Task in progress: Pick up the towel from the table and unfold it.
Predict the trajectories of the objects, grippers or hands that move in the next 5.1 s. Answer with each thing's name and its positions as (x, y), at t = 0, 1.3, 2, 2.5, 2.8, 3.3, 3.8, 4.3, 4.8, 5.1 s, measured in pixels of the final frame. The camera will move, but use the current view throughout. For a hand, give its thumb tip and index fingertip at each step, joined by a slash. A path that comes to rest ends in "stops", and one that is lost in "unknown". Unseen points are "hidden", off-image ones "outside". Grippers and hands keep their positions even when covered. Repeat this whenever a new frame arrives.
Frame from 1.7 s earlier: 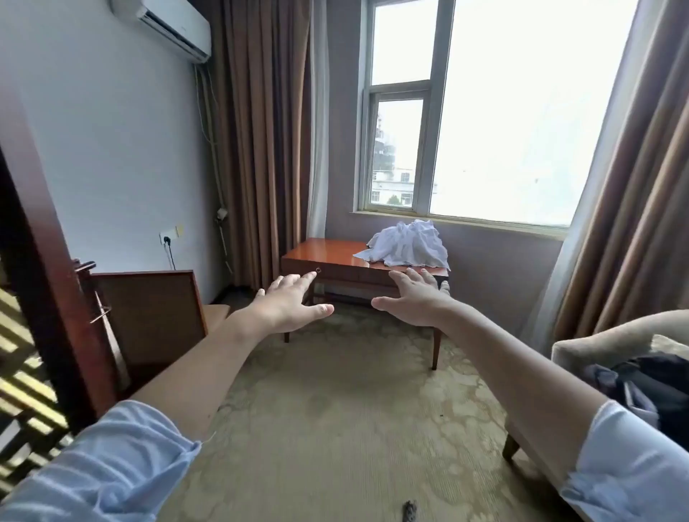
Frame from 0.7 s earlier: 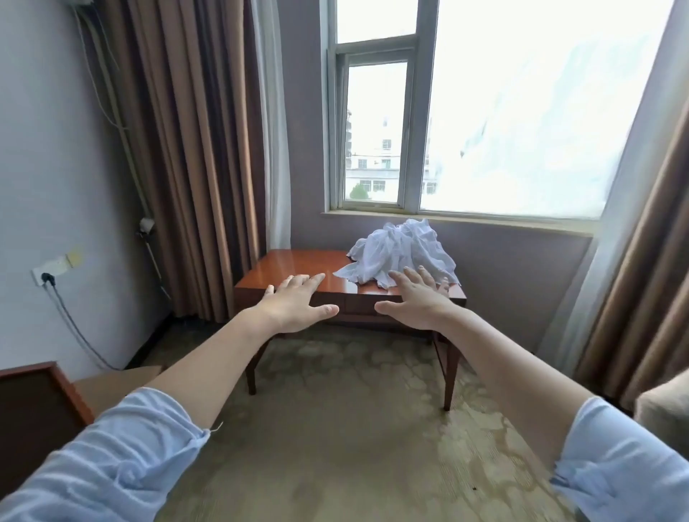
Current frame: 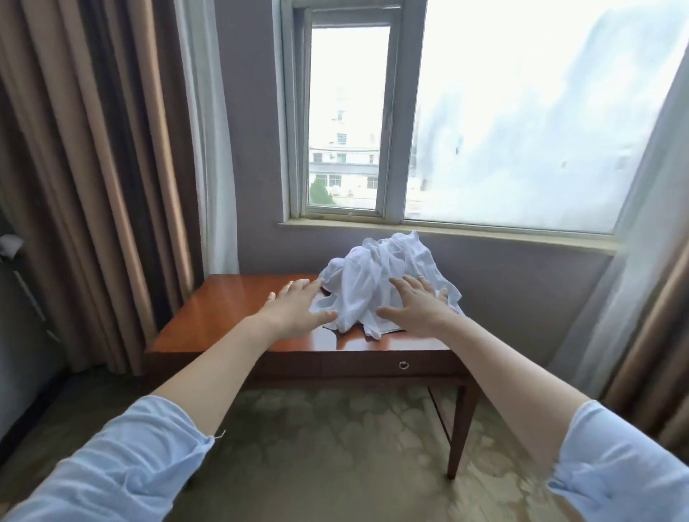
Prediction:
bunch of white towels with purple flower logo: (374, 280) (374, 280) (385, 274) (383, 266) (378, 254) (326, 240) (237, 250) (241, 291) (241, 297) (240, 301)
left hand: (335, 309)/(321, 275) (377, 247)/(369, 239) (384, 263)/(365, 254) (379, 247)/(379, 249) (372, 229)/(367, 219) (314, 206)/(308, 198) (229, 209)/(224, 199) (237, 273)/(233, 256) stops
right hand: (378, 308)/(390, 274) (394, 244)/(400, 233) (393, 262)/(403, 250) (397, 254)/(394, 242) (385, 236)/(382, 222) (327, 217)/(326, 202) (243, 221)/(242, 212) (241, 278)/(252, 256) (245, 284)/(247, 261) (250, 280)/(253, 268)

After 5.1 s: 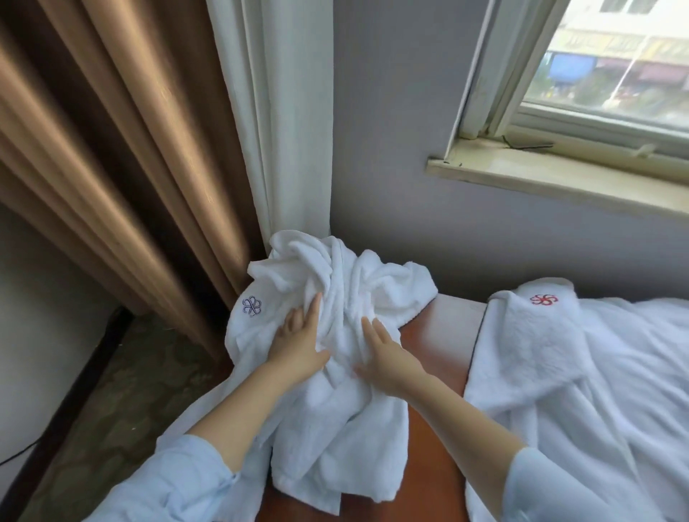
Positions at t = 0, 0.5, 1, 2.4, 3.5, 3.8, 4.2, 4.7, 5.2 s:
bunch of white towels with purple flower logo: (328, 355) (299, 342) stops
bunch of white towels with red flower logo: (581, 393) (581, 393) (581, 393) (563, 402) (474, 387) (358, 340) (325, 343) (336, 350) (341, 343)
left hand: (328, 348)/(314, 293) (447, 409)/(428, 351) (662, 469)/(625, 396) (582, 371)/(570, 387) (539, 372)/(516, 377) (322, 293)/(321, 328) (325, 365)/(301, 299) (336, 372)/(320, 308) (425, 386)/(394, 332)
right hand: (354, 362)/(364, 313) (478, 427)/(484, 376) outside outside (621, 396)/(596, 377) (423, 330)/(410, 311) (343, 363)/(349, 294) (353, 381)/(358, 307) (460, 414)/(470, 357)

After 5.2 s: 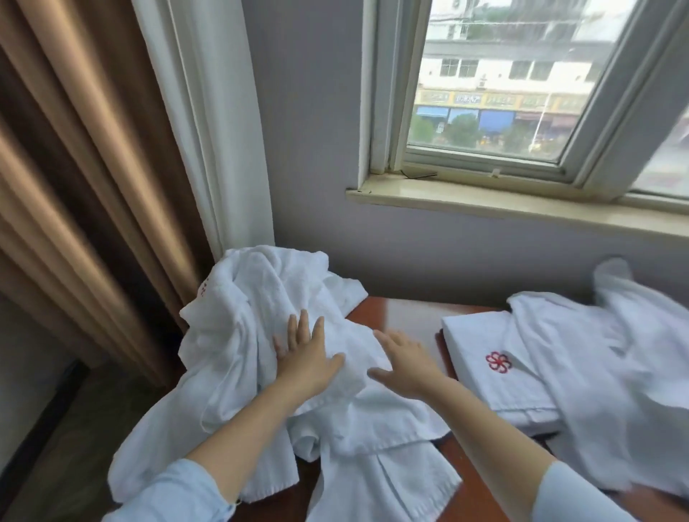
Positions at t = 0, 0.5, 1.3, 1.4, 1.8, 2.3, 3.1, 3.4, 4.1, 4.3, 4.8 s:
bunch of white towels with red flower logo: (614, 366) (614, 366) (614, 366) (614, 366) (611, 377) (614, 362) (494, 298) (351, 301) (281, 328) (281, 327) (287, 331)
left hand: (341, 349)/(317, 312) (554, 366)/(524, 331) (669, 357)/(598, 322) (659, 359)/(585, 323) (627, 357)/(597, 346) (643, 318)/(646, 330) (538, 255)/(538, 259) (340, 253)/(340, 256) (273, 345)/(231, 301) (268, 336)/(233, 294) (262, 332)/(243, 298)
right hand: (368, 366)/(376, 325) (585, 380)/(584, 340) outside outside (685, 373)/outside outside (629, 292)/(599, 273) (428, 297)/(415, 282) (292, 370)/(282, 302) (288, 356)/(277, 295) (308, 367)/(298, 307)

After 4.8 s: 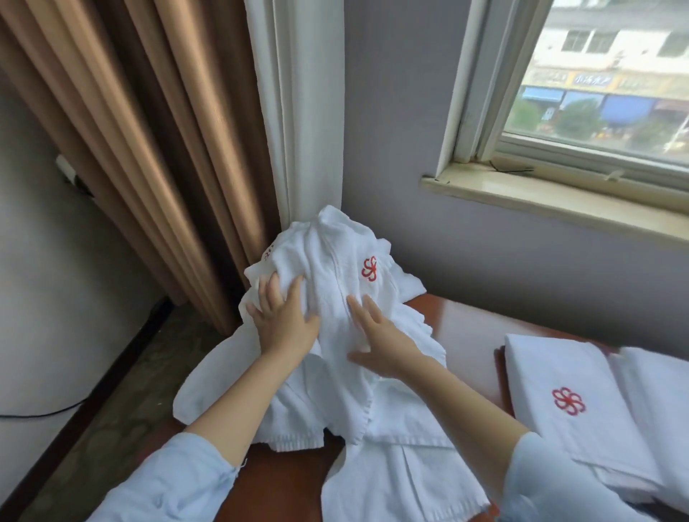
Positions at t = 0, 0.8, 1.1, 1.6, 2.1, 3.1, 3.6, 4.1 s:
white hand towel with red flower logo: (662, 404) (662, 404) (662, 404) outside outside outside outside outside
left hand: (311, 312)/(298, 274) outside outside outside outside outside outside/(550, 517) (593, 496)/(576, 482)
right hand: (350, 356)/(350, 294) outside outside outside outside outside outside (676, 465)/(649, 434)

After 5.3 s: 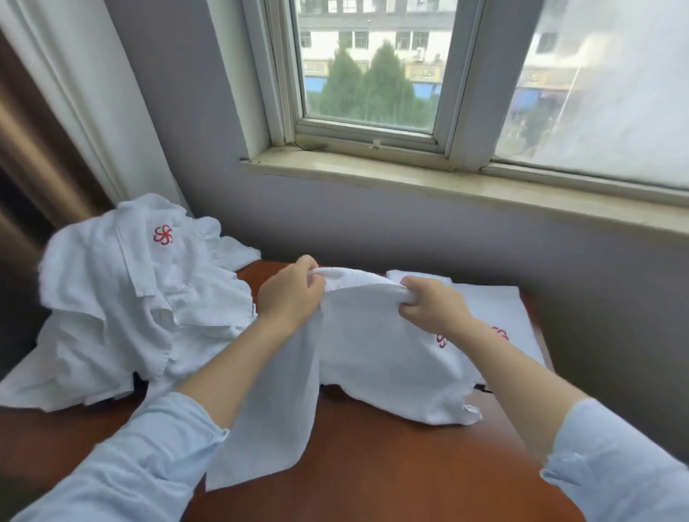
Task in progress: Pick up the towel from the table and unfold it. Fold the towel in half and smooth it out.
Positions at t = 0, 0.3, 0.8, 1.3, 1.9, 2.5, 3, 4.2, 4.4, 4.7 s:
white hand towel with red flower logo: (350, 344) (373, 251) (375, 343) (376, 423) (370, 445) (370, 445) (375, 437) (414, 473) stops
left hand: (311, 273)/(314, 277) (307, 190)/(306, 197) (322, 327)/(310, 345) (305, 478)/(293, 489) (398, 491)/(417, 463) (456, 486)/(468, 439) (472, 517)/(471, 442) (345, 434)/(343, 406) (303, 403)/(301, 380) (283, 362)/(293, 341)
right hand: (408, 304)/(410, 300) (432, 213)/(451, 210) (425, 372)/(423, 364) outside (463, 506)/(459, 499) (526, 512)/(519, 488) outside (403, 445)/(388, 419) (359, 408)/(351, 384) (316, 346)/(335, 331)

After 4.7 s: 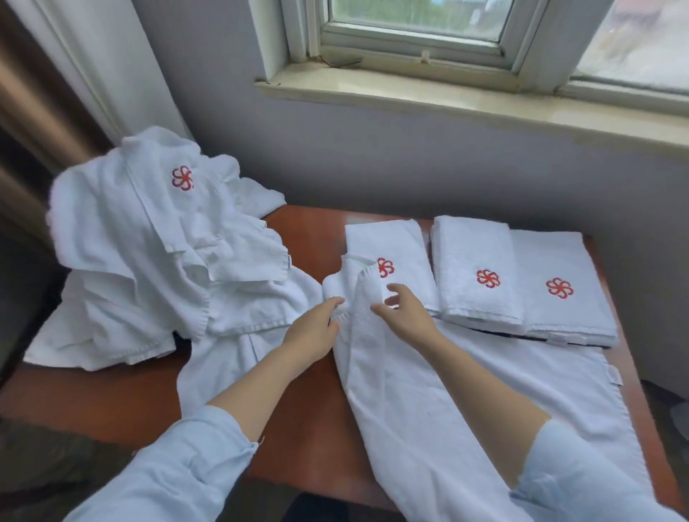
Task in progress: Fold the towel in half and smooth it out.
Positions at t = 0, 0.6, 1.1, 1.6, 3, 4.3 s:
white hand towel with red flower logo: (463, 414) (455, 417) (422, 402) (416, 397) (389, 401) (405, 433)
left hand: (335, 320)/(342, 297) (338, 309)/(339, 319) (251, 380)/(250, 396) (219, 439)/(214, 414) (306, 274)/(316, 275) (363, 411)/(373, 393)
right hand: (371, 304)/(386, 286) (362, 302)/(363, 302) (307, 377)/(299, 360) (308, 397)/(298, 377) (421, 292)/(415, 290) (469, 431)/(441, 420)

